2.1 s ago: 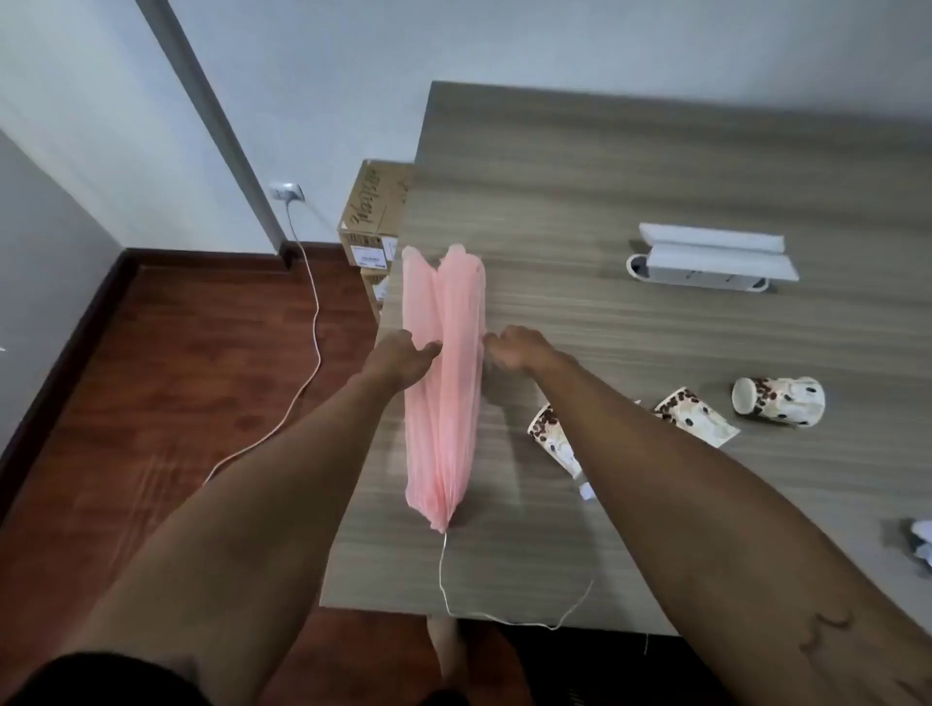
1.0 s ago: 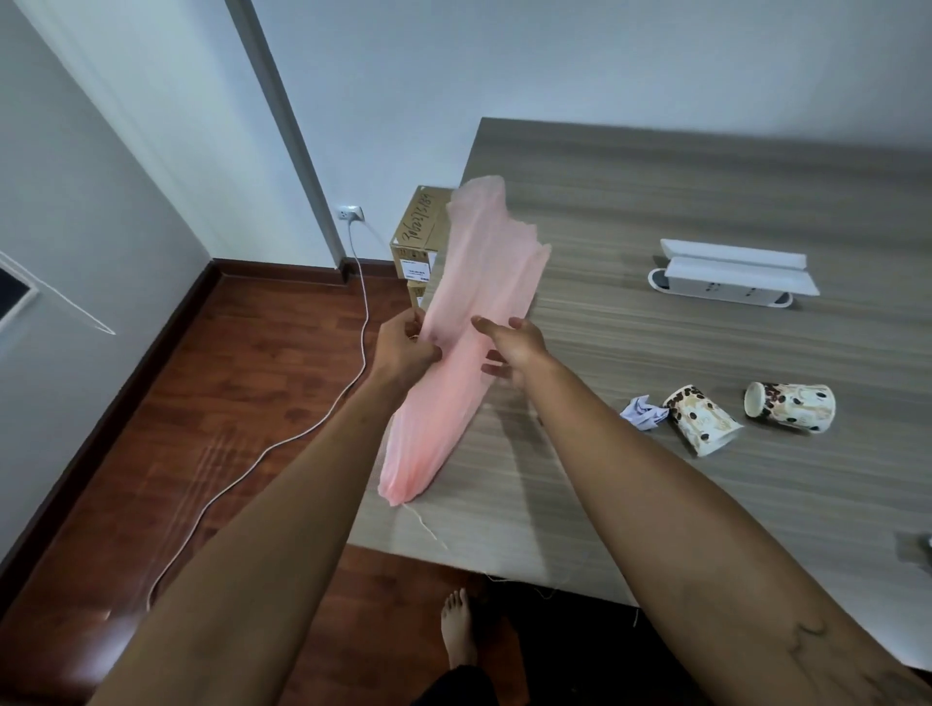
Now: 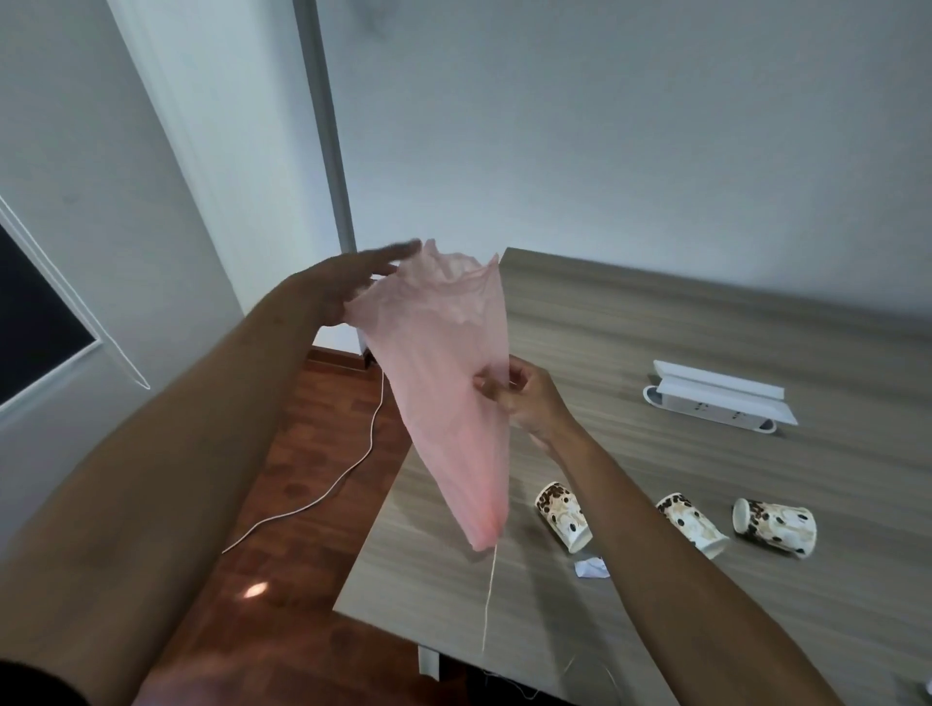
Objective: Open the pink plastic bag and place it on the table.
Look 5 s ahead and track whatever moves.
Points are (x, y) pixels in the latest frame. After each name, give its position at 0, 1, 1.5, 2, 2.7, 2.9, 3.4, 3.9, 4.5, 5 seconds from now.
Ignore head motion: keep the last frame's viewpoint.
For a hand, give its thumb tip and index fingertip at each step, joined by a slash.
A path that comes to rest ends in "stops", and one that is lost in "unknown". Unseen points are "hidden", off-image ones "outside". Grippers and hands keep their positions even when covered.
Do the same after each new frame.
pink plastic bag: (449, 378) (492, 314) (473, 330) (477, 380) (491, 419) (477, 415) (437, 386) (488, 405) (494, 414) (470, 413)
left hand: (423, 251)/(412, 286) (430, 219)/(431, 213) (427, 264)/(437, 271) (383, 322)/(392, 334) (504, 325)/(507, 330) (497, 311)/(489, 338) (407, 273)/(402, 283) (399, 330)/(396, 337) (441, 290)/(442, 297) (425, 294)/(405, 295)
right hand: (473, 385)/(477, 374) (557, 244)/(558, 251) (559, 291)/(559, 292) (587, 335)/(572, 327) (532, 328)/(511, 333) (522, 345)/(510, 332) (548, 365)/(554, 359) (607, 361)/(590, 364) (530, 381)/(532, 375) (536, 337)/(535, 367)

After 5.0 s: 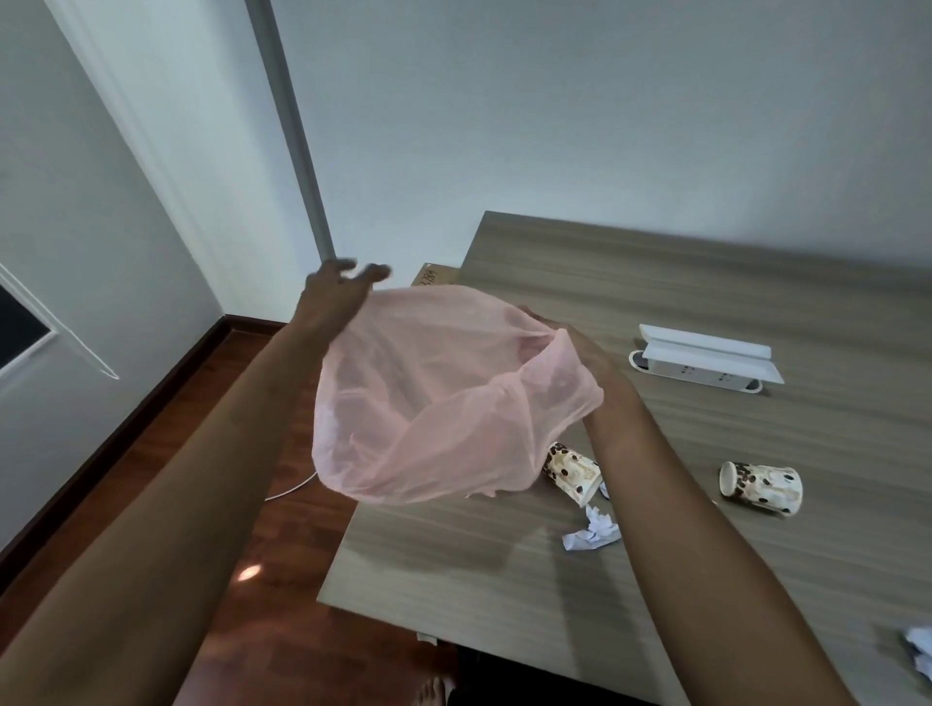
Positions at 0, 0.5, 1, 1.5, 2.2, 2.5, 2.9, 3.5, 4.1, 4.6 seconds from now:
pink plastic bag: (444, 396) (428, 413) (438, 391) (424, 381) (405, 381) (428, 382) (455, 424) (437, 410) (445, 425) (441, 443)
left hand: (387, 268)/(366, 269) (398, 257)/(410, 256) (348, 253)/(357, 249) (302, 279)/(312, 294) (306, 266)/(323, 279) (269, 285)/(276, 295) (432, 435)/(418, 430) (361, 441)/(407, 369) (403, 439)/(415, 367) (422, 443)/(421, 386)
right hand: (512, 310)/(511, 344) (510, 358)/(507, 346) (513, 336)/(521, 351) (523, 363)/(532, 339) (441, 425)/(450, 387) (514, 421)/(483, 401) (498, 463)/(484, 409) (483, 438)/(470, 392) (494, 449)/(454, 417) (448, 513)/(433, 456)

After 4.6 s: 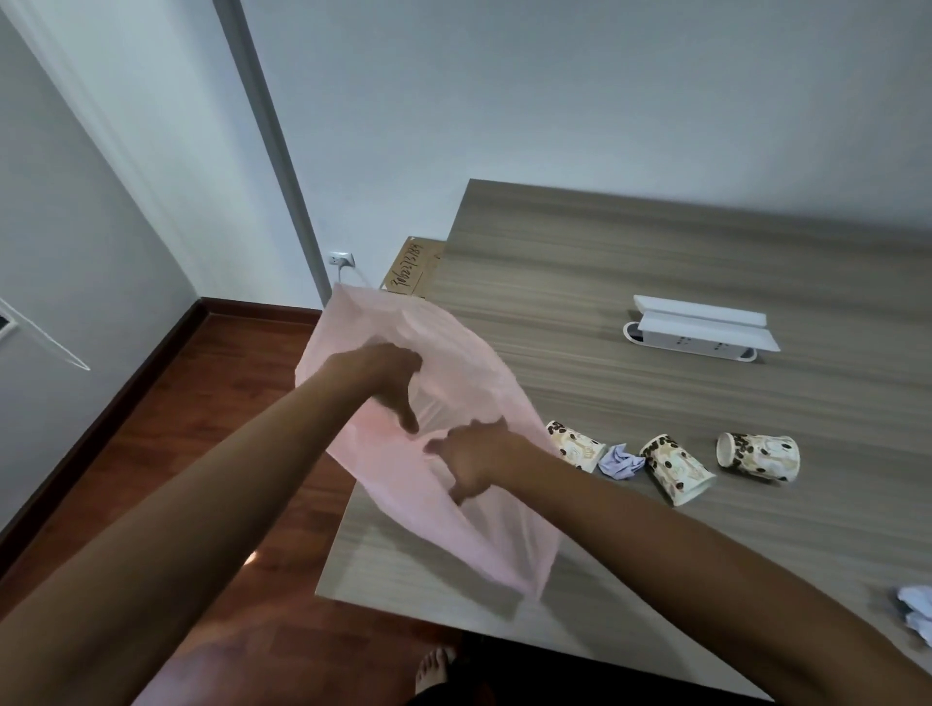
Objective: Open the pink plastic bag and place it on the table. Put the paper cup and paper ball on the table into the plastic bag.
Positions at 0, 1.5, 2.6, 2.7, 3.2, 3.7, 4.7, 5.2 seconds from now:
pink plastic bag: (437, 429) (459, 415) (488, 435) (491, 440) (507, 461) (523, 484) (557, 484) (573, 499)
patterned paper cup: (577, 447) (577, 447) (595, 387) (551, 418) (475, 465) stops
crumpled white paper ball: (591, 510) (591, 510) (591, 510) (591, 510) (591, 510) (591, 510) (601, 500) (532, 453)
left hand: (417, 431)/(412, 371) (395, 292)/(389, 292) (453, 330)/(449, 328) (460, 332)/(457, 331) (476, 370)/(475, 365) (495, 400)/(493, 396) (538, 386)/(535, 384) (539, 389)/(540, 386)
right hand: (447, 502)/(429, 443) (585, 367)/(574, 377) (602, 401)/(624, 383) (566, 428)/(582, 408) (468, 471)/(478, 435) (620, 485)/(625, 480) (613, 513)/(620, 500) (540, 466)/(545, 445)

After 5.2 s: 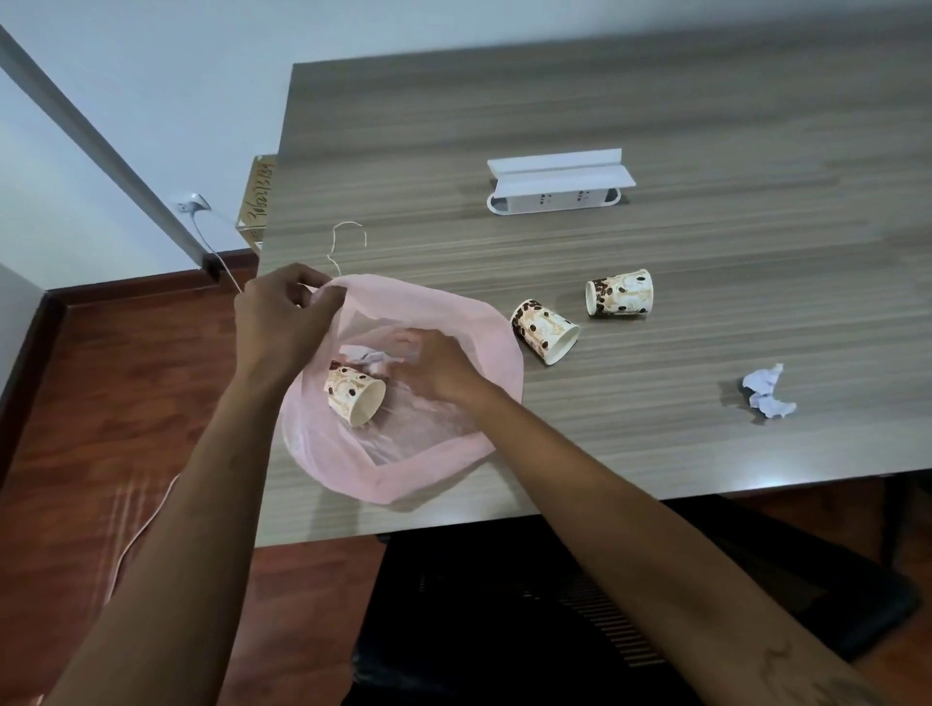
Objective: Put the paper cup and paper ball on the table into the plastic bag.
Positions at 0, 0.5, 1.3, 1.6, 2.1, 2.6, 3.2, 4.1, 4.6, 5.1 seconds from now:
pink plastic bag: (403, 390) (367, 371) (392, 371) (399, 376) (402, 384) (405, 382) (413, 377) (550, 369) (580, 370) (564, 379)
patterned paper cup: (354, 395) (354, 395) (354, 395) (354, 395) (354, 395) (354, 395) (354, 395) (485, 388) (508, 393) (506, 393)
patterned paper cup: (545, 330) (531, 319) (473, 274) (423, 383) (367, 348) (367, 348) (367, 348) (522, 345) (535, 340) (530, 332)
crumpled white paper ball: (367, 357) (362, 359) (362, 359) (362, 359) hidden hidden hidden (500, 372) (511, 361) (510, 364)
crumpled white paper ball: (501, 337) (501, 337) (501, 337) (501, 337) hidden hidden (531, 333) (620, 319) (620, 334) (566, 331)
left hand: (335, 286)/(334, 283) (246, 272)/(238, 272) (319, 266)/(318, 263) (341, 270)/(340, 270) (351, 281)/(353, 278) (357, 285)/(357, 285) (369, 284)/(370, 285) (560, 196)/(550, 202) (554, 224)/(546, 227) (530, 265)/(530, 266)
right hand: (379, 367)/(388, 344) (526, 329)/(537, 312) (484, 289)/(513, 275) (428, 369)/(463, 372) (415, 339)/(422, 361) (519, 347)/(519, 318) (521, 345)/(535, 329) (631, 339)/(632, 322) (623, 353)/(627, 336) (562, 351)/(574, 330)

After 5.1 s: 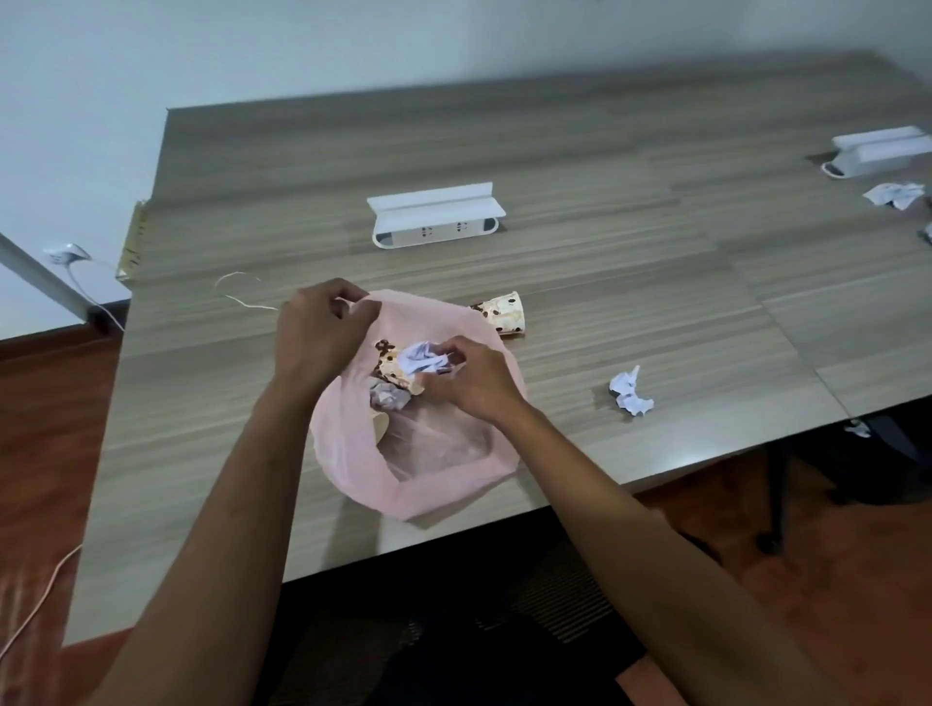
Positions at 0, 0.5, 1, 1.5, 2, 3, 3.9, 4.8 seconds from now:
pink plastic bag: (415, 408) (422, 407) (428, 402) (415, 405) (424, 382) (439, 382) (509, 368) (501, 370)
patterned paper cup: (501, 314) (501, 314) (500, 315) (491, 322) (518, 313) (409, 375) (490, 361) (490, 361)
crumpled white paper ball: (424, 360) (416, 367) (409, 374) (409, 374) (409, 374) hidden hidden hidden
crumpled white paper ball: (629, 392) (629, 392) (629, 392) (629, 392) (629, 392) (629, 392) (608, 410) (500, 363)
left hand: (369, 303)/(370, 304) (378, 301)/(379, 304) (420, 302)/(406, 310) (402, 365)/(377, 346) (387, 302)/(379, 300) (419, 313)/(411, 314) (523, 281)/(517, 285) (544, 301)/(503, 292)
right hand: (421, 380)/(435, 358) (430, 371)/(419, 368) (530, 327)/(522, 296) (519, 333)/(506, 306) (527, 313)/(540, 308) (427, 377)/(433, 365) (629, 405)/(618, 395) (531, 363)/(531, 355)

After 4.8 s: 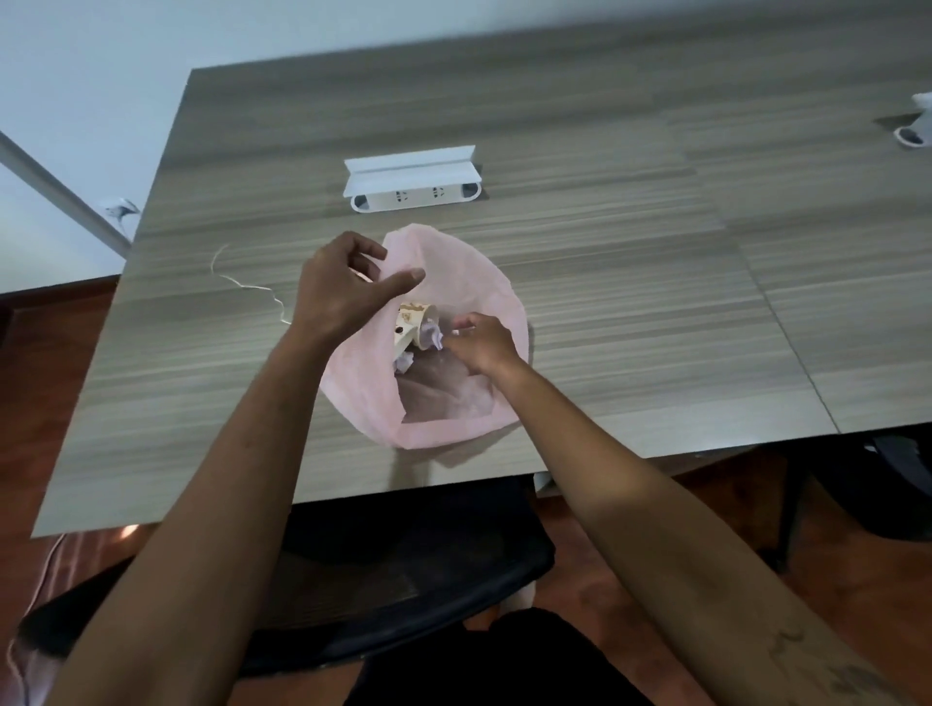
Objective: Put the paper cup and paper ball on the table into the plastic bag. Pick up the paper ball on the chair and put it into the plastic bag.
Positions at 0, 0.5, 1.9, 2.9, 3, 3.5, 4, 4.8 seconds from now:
pink plastic bag: (428, 342) (417, 333) (417, 333) (417, 333) (417, 333) (417, 333) (380, 366) (408, 349)
patterned paper cup: hidden hidden hidden hidden hidden hidden (361, 406) (343, 425)
patterned paper cup: (424, 325) (424, 325) (424, 325) (424, 325) (424, 325) (424, 325) (422, 343) (401, 378)
patterned paper cup: (406, 329) (406, 329) (406, 329) (406, 329) (406, 329) (406, 329) (385, 351) (360, 385)
crumpled white paper ball: (324, 353) (324, 353) (324, 353) (324, 353) (324, 353) (324, 353) (402, 384) (372, 414)
crumpled white paper ball: hidden hidden hidden hidden hidden hidden (365, 369) (336, 406)
crumpled white paper ball: (434, 335) (439, 335) (439, 335) (439, 335) (439, 335) (439, 335) (442, 356) (417, 389)
black mesh office chair: (364, 582) (364, 582) outside outside stops
left hand: (420, 270)/(384, 259) (342, 381)/(313, 341) outside outside (256, 693)/(239, 684) (420, 425)/(354, 434) (288, 471)/(288, 476) (316, 433)/(316, 436)
right hand: (438, 336)/(449, 329) (403, 411)/(413, 412) outside outside outside (502, 461)/(499, 412) (448, 439)/(440, 423) (439, 616)/(426, 586)

